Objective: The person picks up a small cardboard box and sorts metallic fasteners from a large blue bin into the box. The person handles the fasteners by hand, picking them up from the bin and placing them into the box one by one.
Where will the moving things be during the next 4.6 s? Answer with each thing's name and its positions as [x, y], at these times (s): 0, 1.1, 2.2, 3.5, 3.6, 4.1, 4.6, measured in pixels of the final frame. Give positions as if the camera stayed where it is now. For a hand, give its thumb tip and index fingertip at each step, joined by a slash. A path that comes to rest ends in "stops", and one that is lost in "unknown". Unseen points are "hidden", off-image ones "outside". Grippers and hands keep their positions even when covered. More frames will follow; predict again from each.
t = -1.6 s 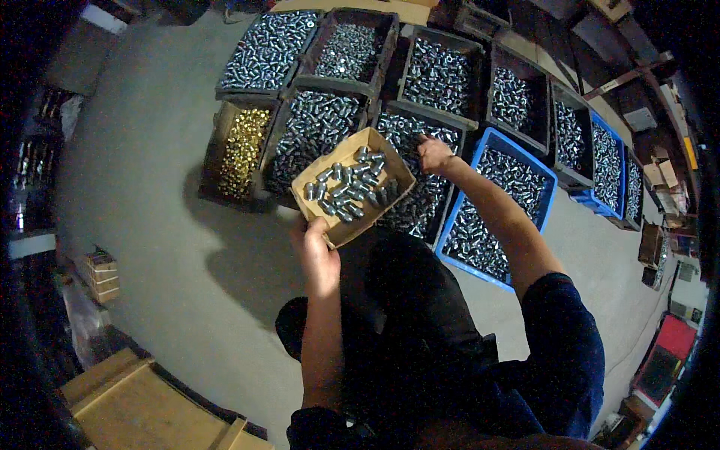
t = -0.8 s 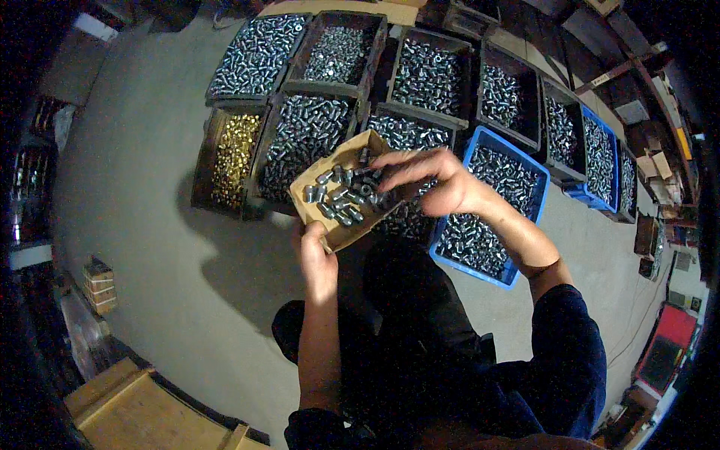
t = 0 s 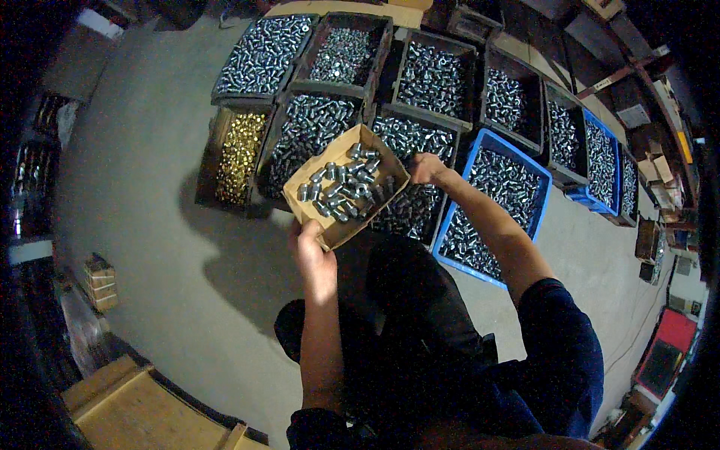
right hand: [414, 175]/[418, 173] [418, 164]/[373, 139] [429, 180]/[428, 178] [411, 182]/[407, 172] [404, 184]/[403, 174] [392, 190]/[392, 181] [413, 172]/[412, 168]

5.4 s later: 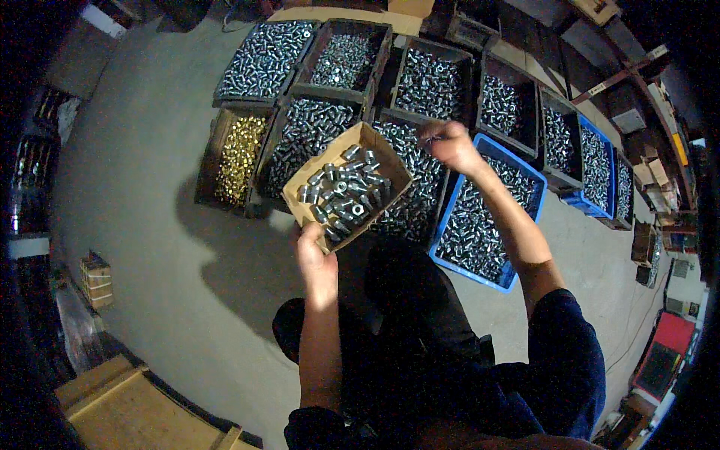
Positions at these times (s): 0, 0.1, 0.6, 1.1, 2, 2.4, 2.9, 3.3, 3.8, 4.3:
small cardboard box: [348, 188] [343, 189] [344, 191] [338, 194] [361, 192] [428, 225] [463, 226] [460, 234] [451, 233] [444, 223]
silver metal fastener: hidden hidden hidden hidden hidden hidden hidden hidden [386, 192] [429, 182]
left hand: [320, 225]/[312, 199] [316, 227]/[309, 201] [318, 230]/[309, 203] [311, 229]/[305, 206] [331, 226]/[321, 199] [402, 234]/[399, 215] [390, 215]/[387, 192] [388, 209]/[391, 195] [390, 197]/[388, 186] [432, 201]/[428, 176]
right hand: [432, 148]/[423, 142] [423, 186]/[419, 181] [414, 206]/[410, 197] [400, 211]/[404, 206] [443, 160]/[426, 129] [461, 213]/[450, 195] [493, 228]/[481, 217] [485, 240]/[483, 223] [475, 240]/[476, 223] [468, 232]/[471, 215]

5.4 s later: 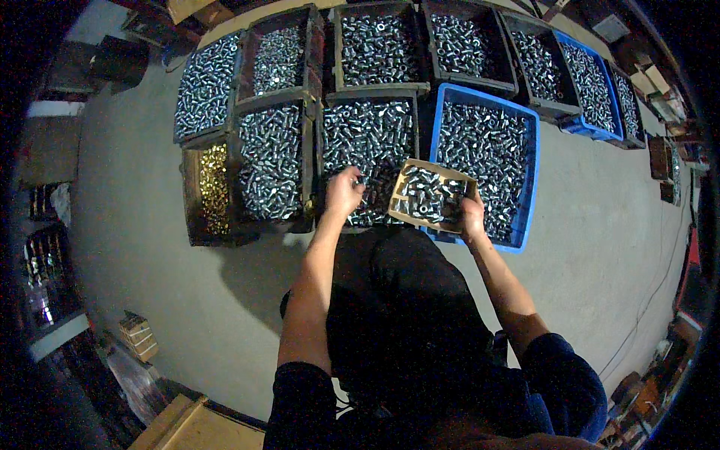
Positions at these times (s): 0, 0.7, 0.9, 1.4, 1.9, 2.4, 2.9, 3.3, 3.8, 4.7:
silver metal fastener: hidden hidden hidden [365, 187] [358, 170] hidden hidden hidden hidden hidden
left hand: [362, 187]/[357, 174] [368, 203]/[359, 177] [370, 203]/[365, 177] [371, 188]/[367, 180] [367, 174]/[364, 166] [353, 177]/[346, 160] [370, 192]/[365, 180] [369, 174]/[360, 168] [366, 176]/[359, 175] [377, 168]/[370, 172]

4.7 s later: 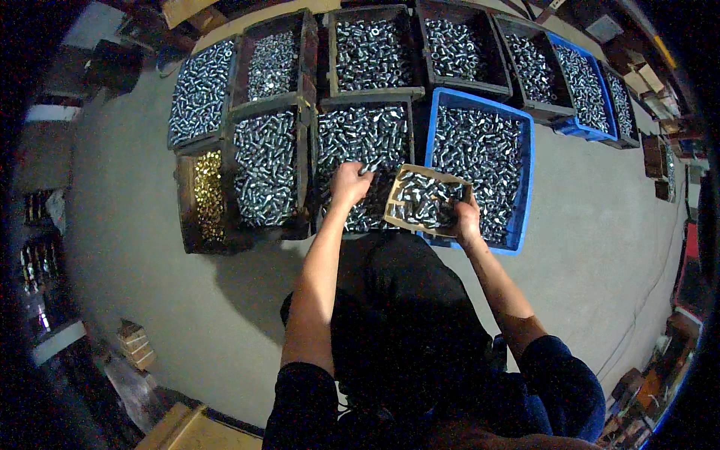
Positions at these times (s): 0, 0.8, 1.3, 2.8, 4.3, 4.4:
left hand: [370, 174]/[364, 177] [351, 197]/[338, 174] [340, 188]/[340, 175] [343, 186]/[333, 175] [364, 168]/[349, 154] [356, 170]/[340, 155]

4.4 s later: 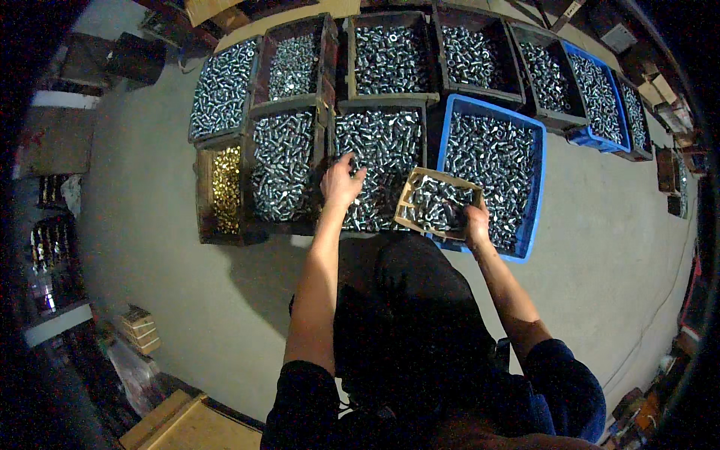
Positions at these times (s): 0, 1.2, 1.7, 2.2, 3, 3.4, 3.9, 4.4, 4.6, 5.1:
silver metal fastener: hidden hidden hidden [358, 177] [423, 195] hidden hidden hidden hidden hidden
silver metal fastener: hidden hidden hidden hidden hidden hidden hidden [347, 174] [389, 168] hidden
left hand: [372, 171]/[357, 156] [385, 164]/[388, 160] [368, 178]/[352, 160] [360, 182]/[354, 171] [429, 201]/[426, 185] [359, 174]/[348, 152] [356, 174]/[353, 157] [358, 176]/[351, 171] [399, 177]/[397, 170] [364, 191]/[357, 174]

